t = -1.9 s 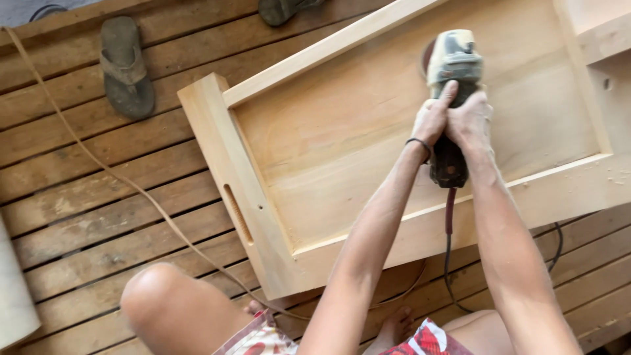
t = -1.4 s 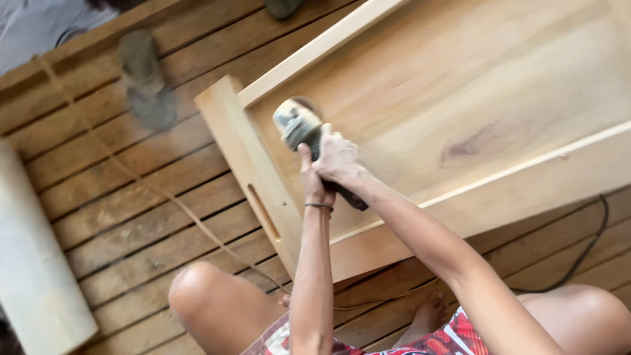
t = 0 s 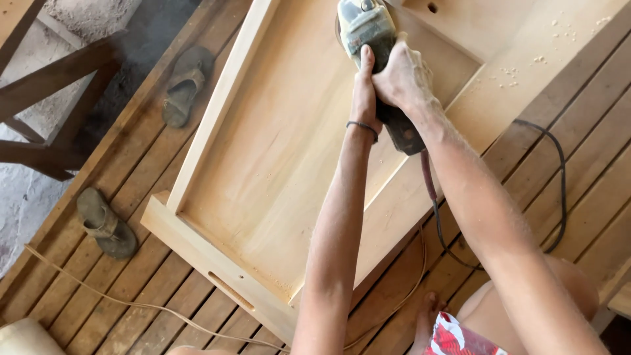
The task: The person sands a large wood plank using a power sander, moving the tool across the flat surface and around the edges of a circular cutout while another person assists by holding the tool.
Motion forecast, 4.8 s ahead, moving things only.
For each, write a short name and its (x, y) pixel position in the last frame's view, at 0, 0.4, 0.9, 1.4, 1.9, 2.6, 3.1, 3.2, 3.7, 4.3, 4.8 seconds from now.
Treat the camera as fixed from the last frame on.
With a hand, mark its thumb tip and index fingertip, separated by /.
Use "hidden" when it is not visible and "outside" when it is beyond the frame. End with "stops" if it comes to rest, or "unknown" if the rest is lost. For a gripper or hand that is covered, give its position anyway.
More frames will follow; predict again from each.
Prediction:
corded angle grinder with sanding disc: (380, 69) (398, 101) (430, 188) (405, 258) (344, 306) (289, 292) (322, 314) (330, 318) (275, 260) (330, 314) (265, 264)
left hand: (365, 49)/(388, 53) (383, 85)/(404, 85) (402, 184)/(432, 168) (374, 264)/(402, 234) (316, 324)/(343, 281) (266, 318)/(289, 270) (310, 335)/(319, 292) (321, 341)/(329, 297) (251, 285)/(273, 246) (325, 338)/(333, 294) (242, 295)/(262, 250)
right hand: (358, 68)/(396, 47) (377, 107)/(411, 87) (415, 210)/(435, 170) (402, 276)/(413, 243) (345, 326)/(343, 289) (290, 312)/(286, 278) (325, 338)/(308, 306) (335, 343)/(318, 311) (276, 281)/(268, 247) (336, 342)/(317, 311) (268, 283)/(260, 250)

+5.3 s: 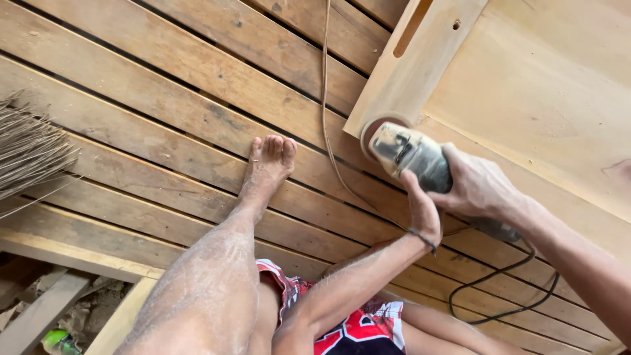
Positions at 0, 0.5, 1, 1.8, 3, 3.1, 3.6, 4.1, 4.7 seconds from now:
corded angle grinder with sanding disc: (434, 173) (413, 165) (460, 106) (502, 102) (475, 133) (520, 91) (494, 71) (413, 169) (500, 227)
left hand: (401, 171)/(422, 156) (377, 162)/(396, 148) (425, 86)/(445, 89) (476, 76)/(476, 77) (451, 114)/(464, 112) (494, 68)/(501, 74) (467, 45)/(480, 58) (311, 141)/(307, 119) (480, 203)/(490, 208)
right hand: (425, 193)/(438, 159) (401, 183)/(414, 148) (434, 121)/(466, 93) (475, 114)/(513, 88) (461, 148)/(488, 118) (495, 108)/(527, 75) (471, 84)/(509, 53) (410, 192)/(436, 165) (491, 238)/(522, 230)

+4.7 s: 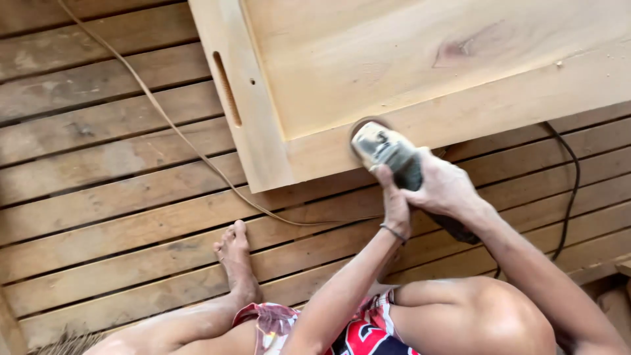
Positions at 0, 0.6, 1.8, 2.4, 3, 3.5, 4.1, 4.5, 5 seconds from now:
corded angle grinder with sanding disc: (409, 175) (525, 157) (331, 185) (362, 178) (456, 153) (515, 145) outside outside (430, 175)
left hand: (380, 171)/(407, 162) (521, 128)/(516, 138) (302, 183)/(342, 170) (334, 173)/(371, 165) (432, 135)/(460, 141) (505, 118)/(516, 132) outside/(615, 113) outside/(628, 107) (405, 156)/(430, 155)
right hand: (396, 192)/(418, 165) (502, 158)/(527, 146) (314, 198)/(338, 170) (347, 189)/(370, 162) (437, 160)/(468, 141) (501, 149)/(535, 135) (621, 127)/outside (620, 115)/outside (411, 181)/(438, 158)

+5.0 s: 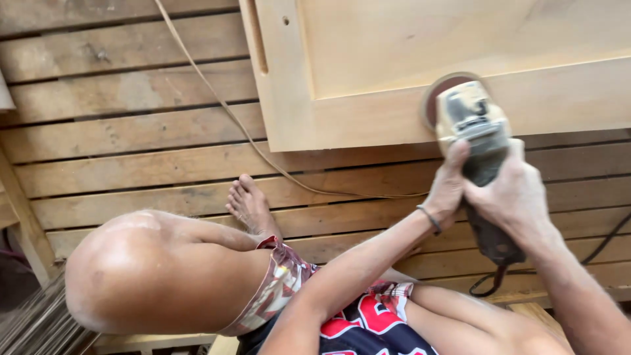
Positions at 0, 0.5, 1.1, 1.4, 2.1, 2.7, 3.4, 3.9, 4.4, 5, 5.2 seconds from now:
corded angle grinder with sanding disc: (483, 170) (349, 178) (485, 193) (594, 187) outside (495, 180) (366, 175) (585, 177) outside outside outside
left hand: (460, 144)/(488, 144) (313, 182)/(347, 159) (454, 183)/(483, 176) (583, 157)/(589, 163) outside (476, 160)/(500, 160) (331, 179)/(371, 161) (569, 151)/(582, 153) outside outside outside
right hand: (458, 174)/(500, 151) (343, 201)/(363, 163) (467, 203)/(506, 172) (573, 187)/(622, 173) outside (467, 186)/(510, 166) (356, 196)/(380, 165) (561, 182)/(609, 165) outside outside outside

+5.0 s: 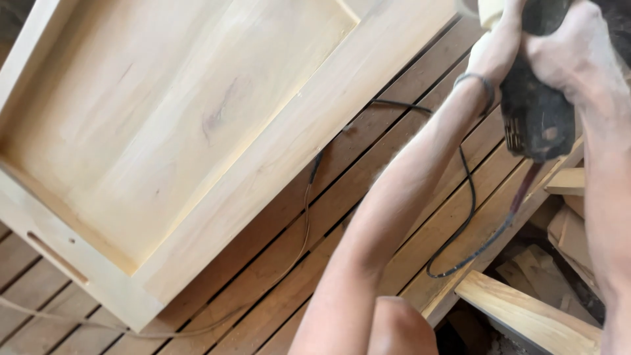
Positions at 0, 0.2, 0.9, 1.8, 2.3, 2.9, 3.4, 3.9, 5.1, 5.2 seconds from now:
corded angle grinder with sanding disc: (532, 49) (429, 124) (207, 258) (167, 302) (159, 306) (220, 250) (298, 166) (351, 89) (245, 226) (234, 249)
left hand: outside/(510, 33) (401, 96)/(418, 94) (171, 257)/(220, 232) (143, 293)/(193, 278) (131, 295)/(179, 273) (191, 234)/(238, 220) (253, 153)/(304, 151) (304, 73)/(359, 80) (203, 216)/(263, 210) (195, 238)/(256, 237)
right hand: (514, 33)/(532, 9) (408, 131)/(430, 95) (183, 277)/(215, 233) (125, 317)/(174, 281) (121, 316)/(172, 282) (183, 254)/(232, 226) (258, 169)/(312, 144) (315, 93)/(375, 72) (212, 224)/(274, 197) (196, 246)/(270, 223)

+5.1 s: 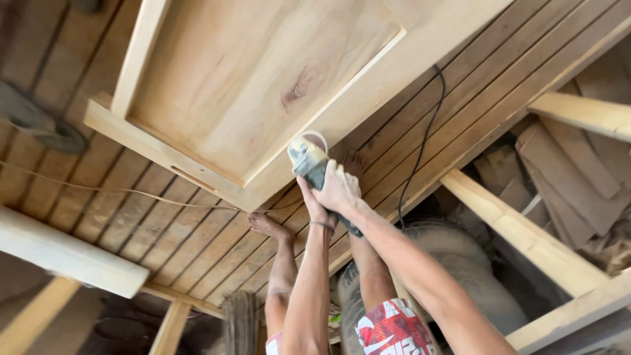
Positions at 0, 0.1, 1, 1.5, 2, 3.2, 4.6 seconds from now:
corded angle grinder with sanding disc: (321, 180) (321, 194) outside outside outside outside outside
left hand: (299, 177)/(325, 165) (302, 191)/(325, 182) outside/(616, 204) outside outside outside outside
right hand: (309, 185)/(334, 163) (311, 200)/(336, 181) outside/(617, 179) outside outside outside outside

